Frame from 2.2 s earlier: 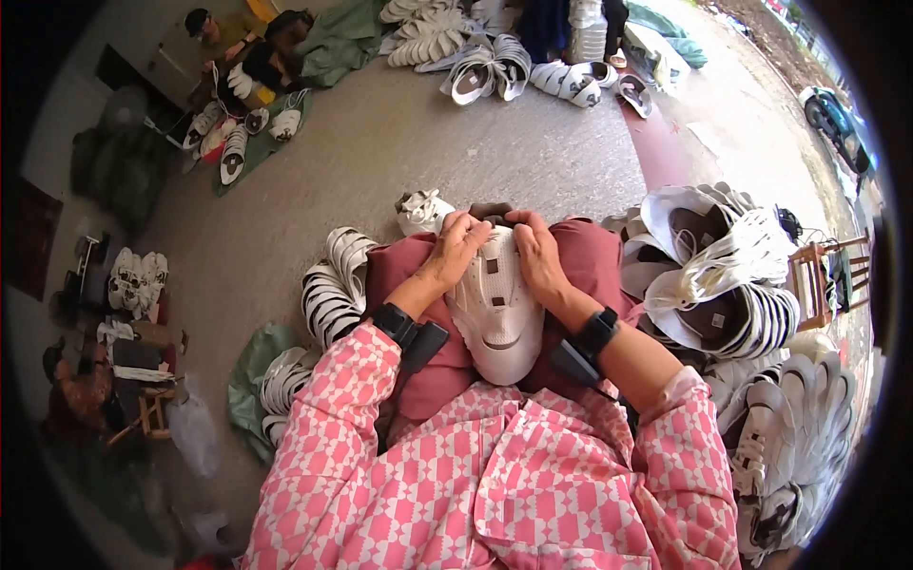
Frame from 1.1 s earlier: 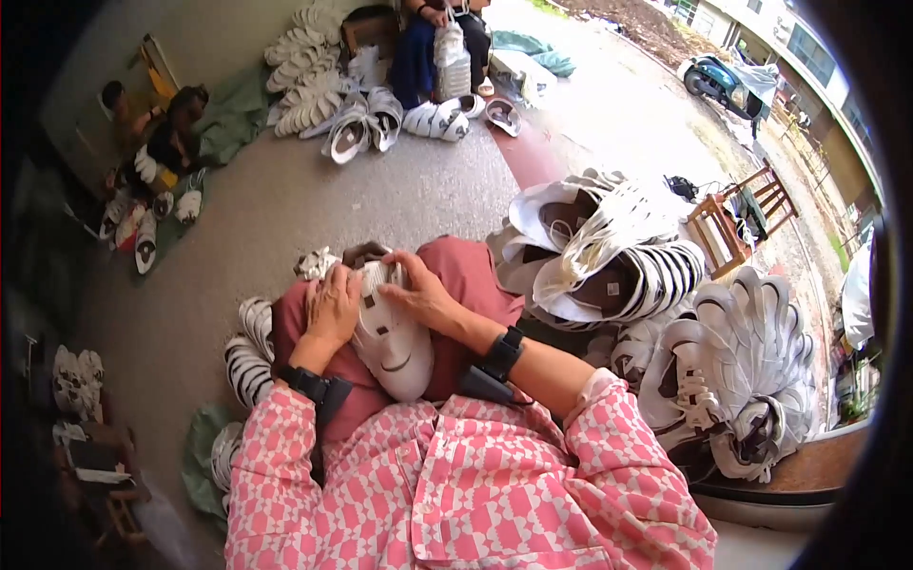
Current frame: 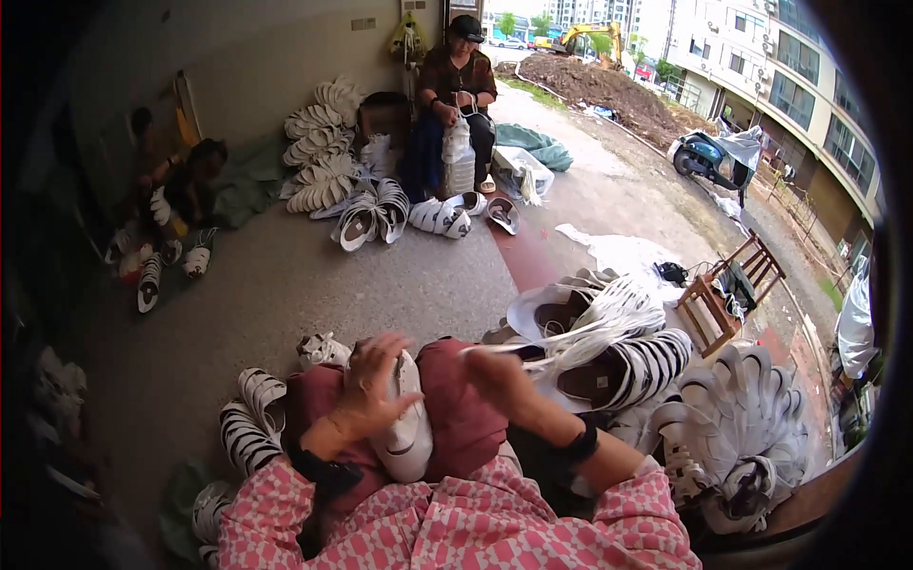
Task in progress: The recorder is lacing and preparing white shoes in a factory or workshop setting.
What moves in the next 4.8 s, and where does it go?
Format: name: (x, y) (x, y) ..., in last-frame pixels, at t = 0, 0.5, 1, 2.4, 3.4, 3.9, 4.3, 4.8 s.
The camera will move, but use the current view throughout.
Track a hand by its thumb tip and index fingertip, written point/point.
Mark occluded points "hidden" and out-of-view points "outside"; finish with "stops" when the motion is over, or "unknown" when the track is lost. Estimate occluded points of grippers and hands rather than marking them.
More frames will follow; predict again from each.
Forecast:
white shoelace: (508, 349) (433, 383) (408, 401) (414, 440) (435, 434) (399, 451) stops
left hand: (416, 395)/(408, 348) (298, 436)/(307, 454) (196, 440)/(206, 462) (304, 352)/(306, 344) (382, 355)/(374, 337) (390, 421)/(386, 405) (395, 425)/(395, 414) (392, 423)/(393, 417)
right hand: (466, 377)/(463, 373) (579, 299)/(568, 296) (587, 317)/(588, 323) (437, 324)/(428, 325) (419, 334)/(414, 331) (437, 411)/(426, 402) (423, 414)/(420, 411) (421, 415)/(420, 413)

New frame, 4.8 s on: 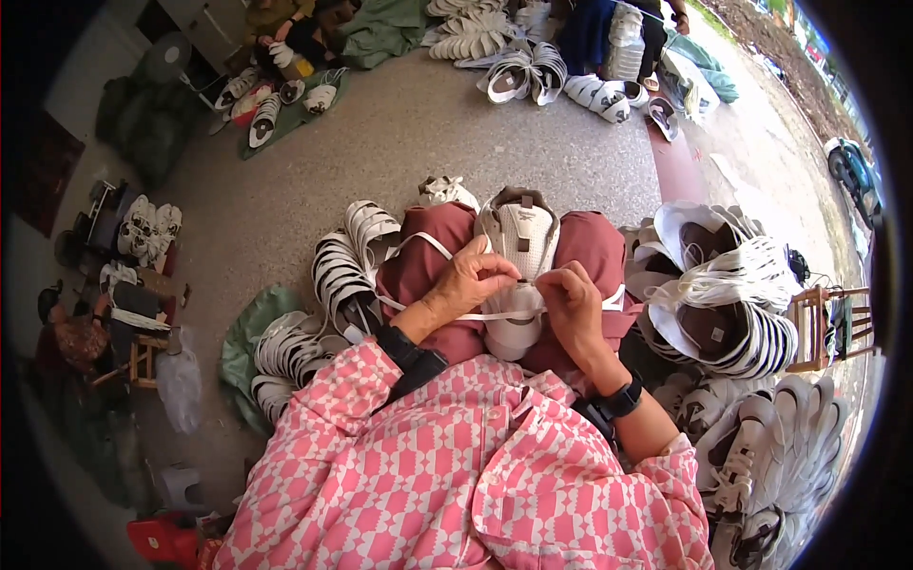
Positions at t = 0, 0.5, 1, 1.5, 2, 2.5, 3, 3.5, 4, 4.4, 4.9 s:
white shoelace: (508, 315) (509, 315) (509, 313) (512, 314) (515, 311) (511, 279) (519, 282) stops
left hand: (510, 284)/(513, 278) (510, 284)/(513, 276) (511, 285)/(511, 270) (514, 286)/(510, 273) (511, 278)/(507, 270) (339, 230)/(350, 227) (376, 237)/(383, 224) (367, 245)/(378, 234) (291, 303)/(288, 297) (258, 339)/(257, 332) (255, 327)/(259, 330)
right hand: (543, 285)/(544, 283) (540, 288)/(540, 282) (538, 283)/(539, 278) (543, 283)/(544, 279) (555, 288)/(553, 277) (634, 292)/(629, 285) (702, 297)/(692, 270) (710, 234)/(699, 207) (726, 181)/(715, 153) (797, 326)/(797, 300) (805, 340)/(802, 324)

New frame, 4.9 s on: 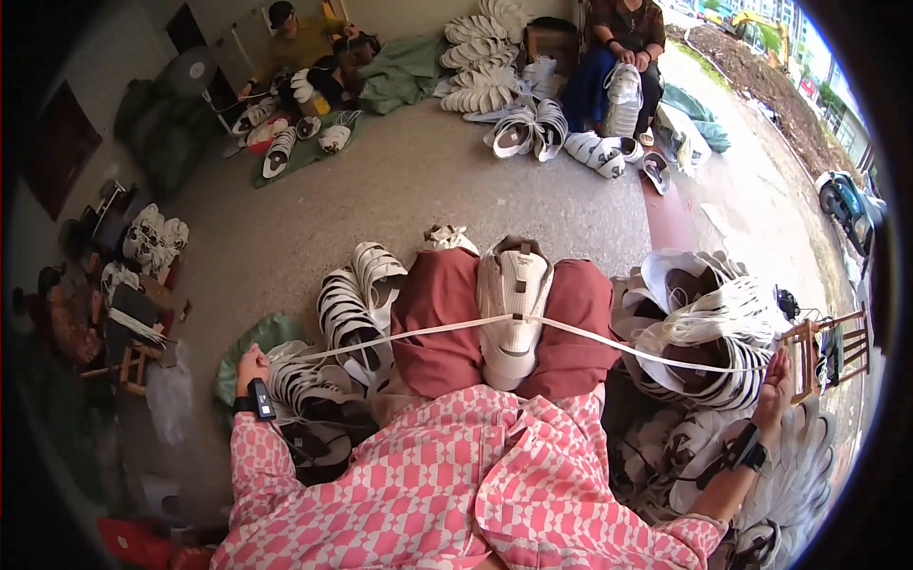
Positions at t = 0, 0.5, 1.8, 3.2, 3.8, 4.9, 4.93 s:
white shoelace: (515, 316) (514, 316) (514, 315) (522, 325) (526, 325) (534, 327) (535, 327)
left hand: (254, 350)/(258, 353) (196, 328)/(199, 329) (255, 275)/(258, 274) (529, 307)/(524, 307) (523, 317)/(524, 312) (533, 313)/(535, 306) (534, 313)/(535, 306)
right hand: (789, 365)/(785, 352) (754, 338)/(747, 319) (773, 341)/(769, 331) (535, 324)/(538, 327) (531, 320)/(536, 306) (539, 322)/(549, 310) (541, 324)/(548, 311)

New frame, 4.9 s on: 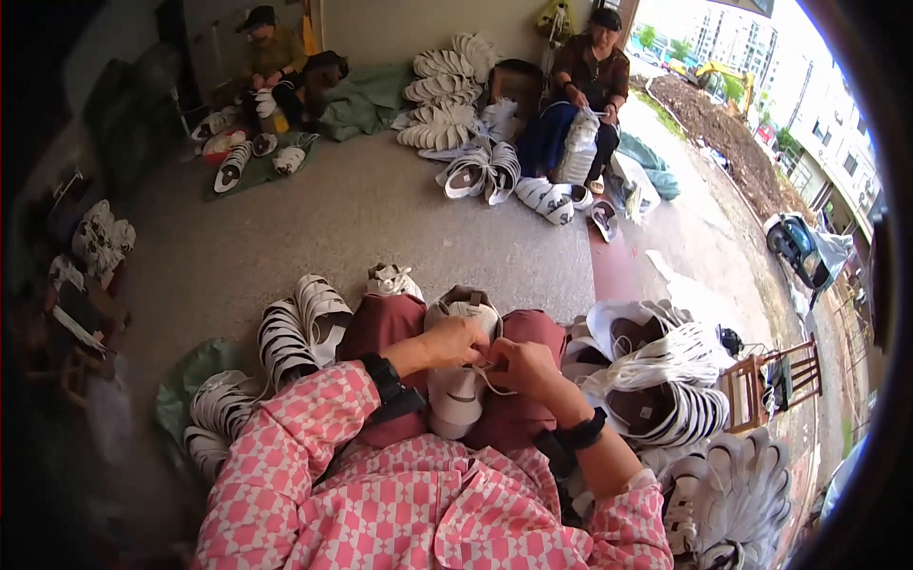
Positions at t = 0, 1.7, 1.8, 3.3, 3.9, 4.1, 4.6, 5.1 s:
white shoelace: (482, 375) (463, 365) (463, 366) (468, 368) (447, 378) (444, 375) (445, 377) (475, 374)
left hand: (481, 361)/(482, 354) (450, 364)/(445, 360) (450, 364)/(445, 360) (451, 360)/(446, 355) (444, 368)/(453, 349) (443, 370)/(452, 352) (451, 367)/(445, 353) (451, 370)/(451, 355)
right hand: (488, 372)/(496, 359) (488, 357)/(491, 354) (489, 357)/(491, 354) (484, 362)/(483, 358) (473, 361)/(466, 360) (472, 358)/(467, 356) (464, 362)/(462, 358) (501, 336)/(499, 329)

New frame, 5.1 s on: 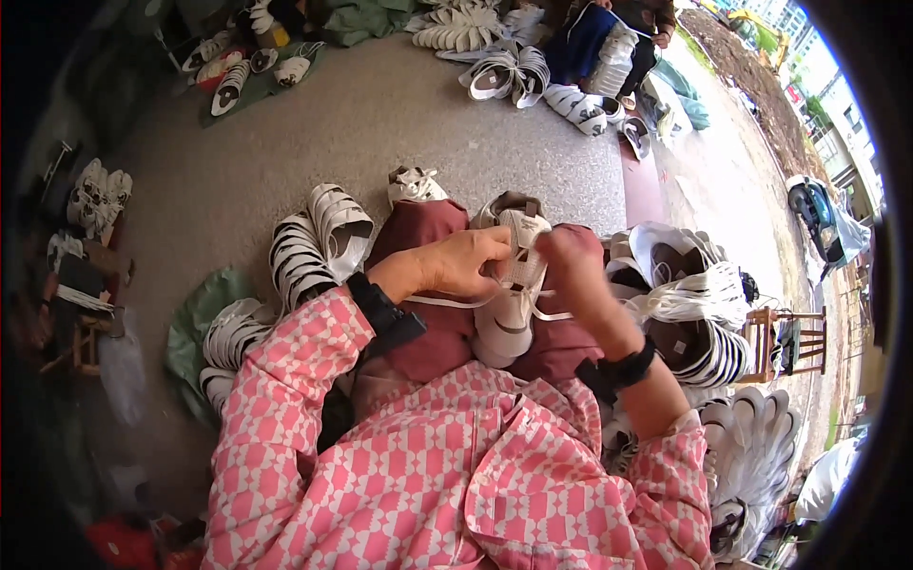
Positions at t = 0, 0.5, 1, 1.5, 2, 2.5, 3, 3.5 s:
white shoe with brown trim: (512, 282) (506, 288) (506, 288) (506, 288) (506, 288) (506, 288) (520, 265) (517, 266)
white shoelace: (522, 294) (525, 279) (520, 284) (520, 281) (519, 288) (517, 285) (544, 310) (605, 237)
left hand: (497, 289)/(496, 272) (539, 228)/(547, 211) (530, 218)/(532, 227) (520, 211)/(530, 221) (533, 228)/(535, 244) (530, 237)/(530, 241) (520, 358)/(523, 342) (515, 358)/(526, 337)
right hand: (551, 251)/(549, 244) (574, 201)/(573, 199) (555, 208)/(561, 185) (538, 210)/(536, 199) (534, 224)/(531, 219) (530, 225)/(527, 224) (554, 200)/(551, 216) (736, 109)/(711, 117)

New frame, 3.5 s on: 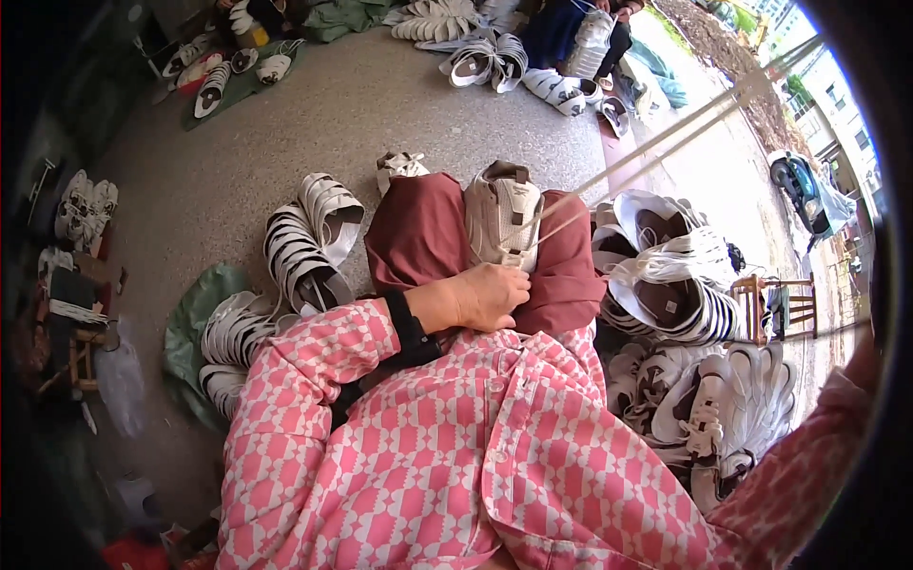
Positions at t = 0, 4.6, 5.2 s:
white shoelace: (585, 197) (580, 286) (480, 248)
left hand: (508, 324)/(517, 303) (548, 314)/(547, 296) (310, 236)/(312, 248)

